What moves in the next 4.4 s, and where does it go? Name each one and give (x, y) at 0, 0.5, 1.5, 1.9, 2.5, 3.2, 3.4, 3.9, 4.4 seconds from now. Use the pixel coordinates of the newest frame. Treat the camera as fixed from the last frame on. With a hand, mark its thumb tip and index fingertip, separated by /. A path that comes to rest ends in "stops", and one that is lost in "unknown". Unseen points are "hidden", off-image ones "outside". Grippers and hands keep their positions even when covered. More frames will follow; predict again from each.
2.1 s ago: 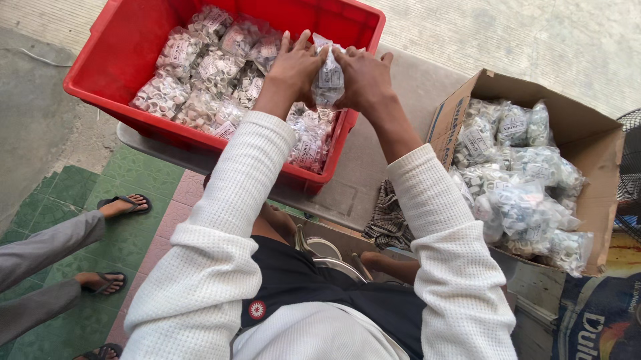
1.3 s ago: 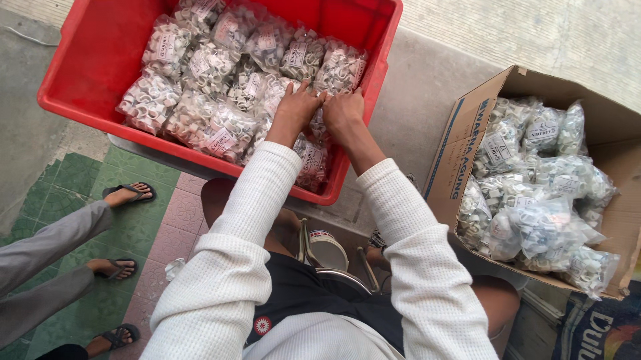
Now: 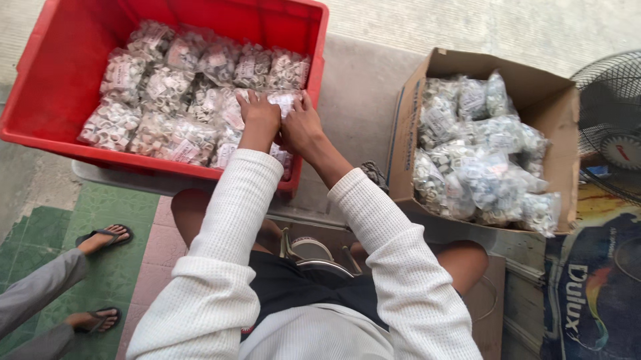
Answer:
clear bag of white cable clips: hidden hidden hidden (432, 184) (418, 164) (344, 195) (338, 189) (337, 189) (341, 198)
dark checked cloth rag: (373, 176) (373, 176) (373, 176) (373, 176) (373, 176) (373, 176) (373, 176) (366, 200) (362, 178)
left hand: (274, 115)/(276, 111) (356, 132)/(353, 111) (424, 169)/(428, 160) (423, 166)/(430, 161) (394, 172)/(403, 140) (339, 182)/(342, 174) (334, 181)/(334, 180) (343, 208)/(329, 177) (336, 192)/(343, 183)
right hand: (281, 141)/(289, 124) (353, 143)/(363, 134) (434, 178)/(432, 166) (431, 181)/(436, 176) (412, 168)/(433, 170) (345, 187)/(352, 185) (335, 186)/(340, 186) (366, 230)/(360, 189) (377, 191)/(370, 161)

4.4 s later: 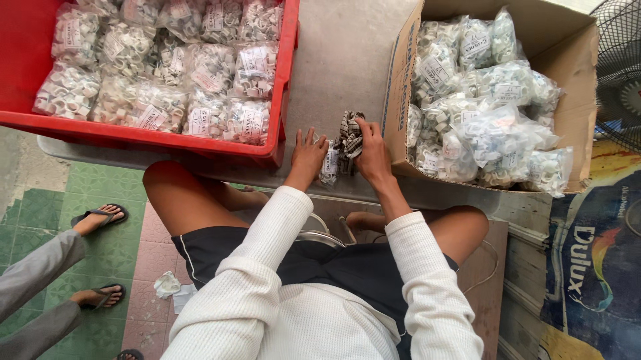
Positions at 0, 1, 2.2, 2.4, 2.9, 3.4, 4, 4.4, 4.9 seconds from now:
dark checked cloth rag: (350, 138) (335, 162) (338, 171) (321, 184) (331, 176) (335, 168) (324, 182) (324, 179) (336, 170)
left hand: (321, 156)/(329, 145) (316, 174)/(327, 141) (315, 181)/(322, 137) (312, 166)/(322, 136) (312, 162)/(321, 132) (311, 168)/(322, 132) (307, 166)/(320, 133) (311, 162)/(321, 138) (313, 157)/(322, 140)
right hand: (367, 152)/(357, 118) (348, 169)/(340, 148) (348, 173)/(349, 154) (325, 186)/(317, 169) (342, 186)/(331, 159) (343, 157)/(345, 141) (332, 191)/(319, 177) (335, 189)/(321, 169) (335, 175)/(338, 158)

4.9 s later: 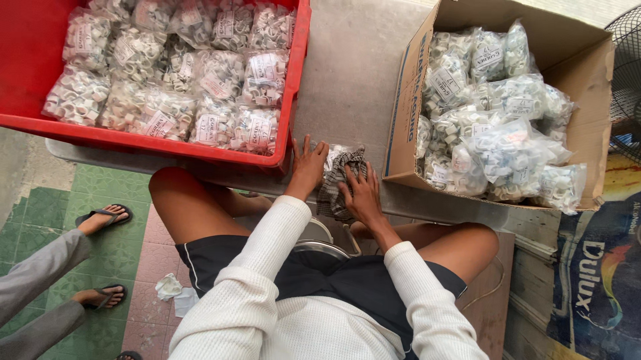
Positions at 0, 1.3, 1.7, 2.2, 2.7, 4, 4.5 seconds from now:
clear bag of white cable clips: (335, 159) (329, 169) (331, 177) (333, 177) (331, 178) (325, 175) (327, 171)
dark checked cloth rag: (343, 180) (342, 172) (348, 183) (344, 200) (331, 210) (348, 156) (341, 185)
left hand: (318, 164)/(328, 147) (323, 172)/(326, 157) (327, 165)/(335, 161) (321, 162)/(330, 156) (321, 161)/(330, 157) (329, 163)/(317, 155) (321, 168)/(331, 155)
right hand: (340, 183)/(344, 165) (337, 188)/(345, 171) (346, 194)/(347, 173) (338, 203)/(336, 196) (342, 201)/(339, 194) (369, 143)/(369, 130) (332, 196)/(330, 193)

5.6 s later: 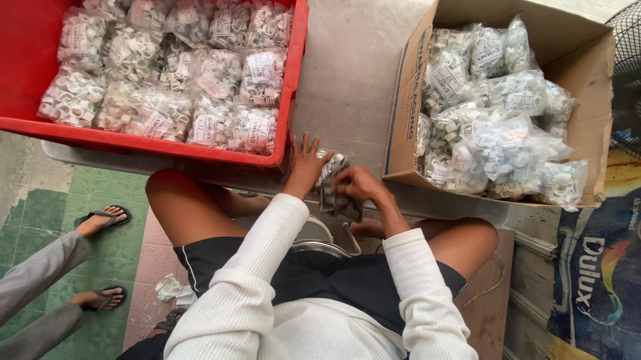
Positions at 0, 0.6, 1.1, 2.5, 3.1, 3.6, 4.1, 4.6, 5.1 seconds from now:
dark checked cloth rag: (340, 193) (344, 191) (341, 183) (346, 196) (344, 175) (343, 183) (345, 190) (350, 193) (358, 173)
left hand: (319, 165)/(332, 156) (318, 162)/(333, 156) (320, 164)/(335, 156) (314, 168)/(334, 150) (314, 167)/(333, 153) (317, 167)/(332, 155) (316, 168)/(333, 154) (321, 164)/(336, 156) (334, 175)/(324, 153)
right hand: (336, 191)/(329, 183) (340, 187)/(334, 183) (339, 189)/(332, 184) (340, 185)/(331, 180) (347, 158)/(345, 149) (343, 165)/(337, 160) (339, 192)/(329, 187) (348, 195)/(338, 184) (345, 166)/(350, 144)

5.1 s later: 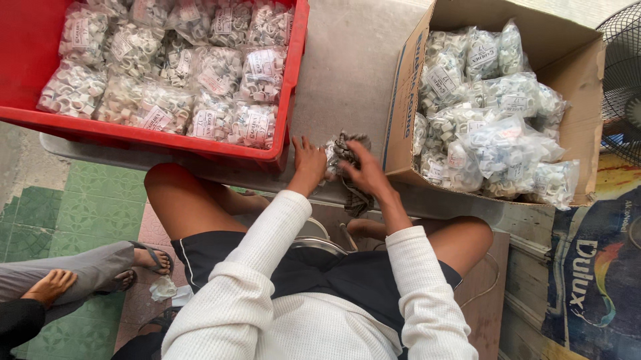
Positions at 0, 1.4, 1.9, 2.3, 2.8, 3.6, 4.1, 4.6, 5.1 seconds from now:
clear bag of white cable clips: (330, 160) (329, 168) (329, 168) (328, 170) (330, 171) (327, 169) (323, 159) stops
dark checked cloth rag: (354, 170) (349, 182) (346, 192) (346, 184) (345, 205) (348, 140) (343, 175) (332, 163) (337, 161)
left hand: (330, 172)/(321, 151) (318, 188)/(330, 155) (317, 188)/(331, 157) (317, 188)/(331, 157) (316, 187)/(328, 156) (321, 159)/(325, 153) (317, 157)/(328, 148) (314, 156)/(317, 148) (317, 164)/(328, 150)
right hand: (340, 163)/(346, 141) (346, 164)/(348, 148) (345, 184)/(340, 169) (346, 176)/(348, 160) (340, 202)/(338, 189) (361, 137)/(362, 115) (340, 189)/(344, 181) (334, 166)/(334, 149) (338, 159)/(349, 137)

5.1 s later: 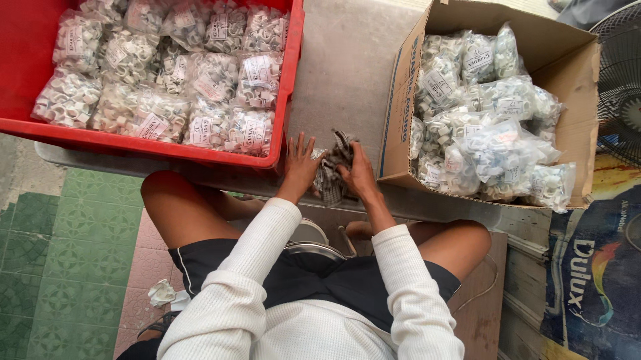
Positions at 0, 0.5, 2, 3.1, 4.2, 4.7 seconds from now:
clear bag of white cable clips: (319, 163) (317, 164) (326, 165) (326, 166) (328, 172) (326, 172)
dark checked cloth rag: (335, 168) (334, 183) (333, 198) (333, 198) (354, 150) (345, 163)
right hand: (337, 166)/(347, 144) (332, 184)/(336, 168) (334, 202)/(336, 188) (337, 197)/(333, 186) (363, 149)/(363, 135) (343, 176)/(346, 163)

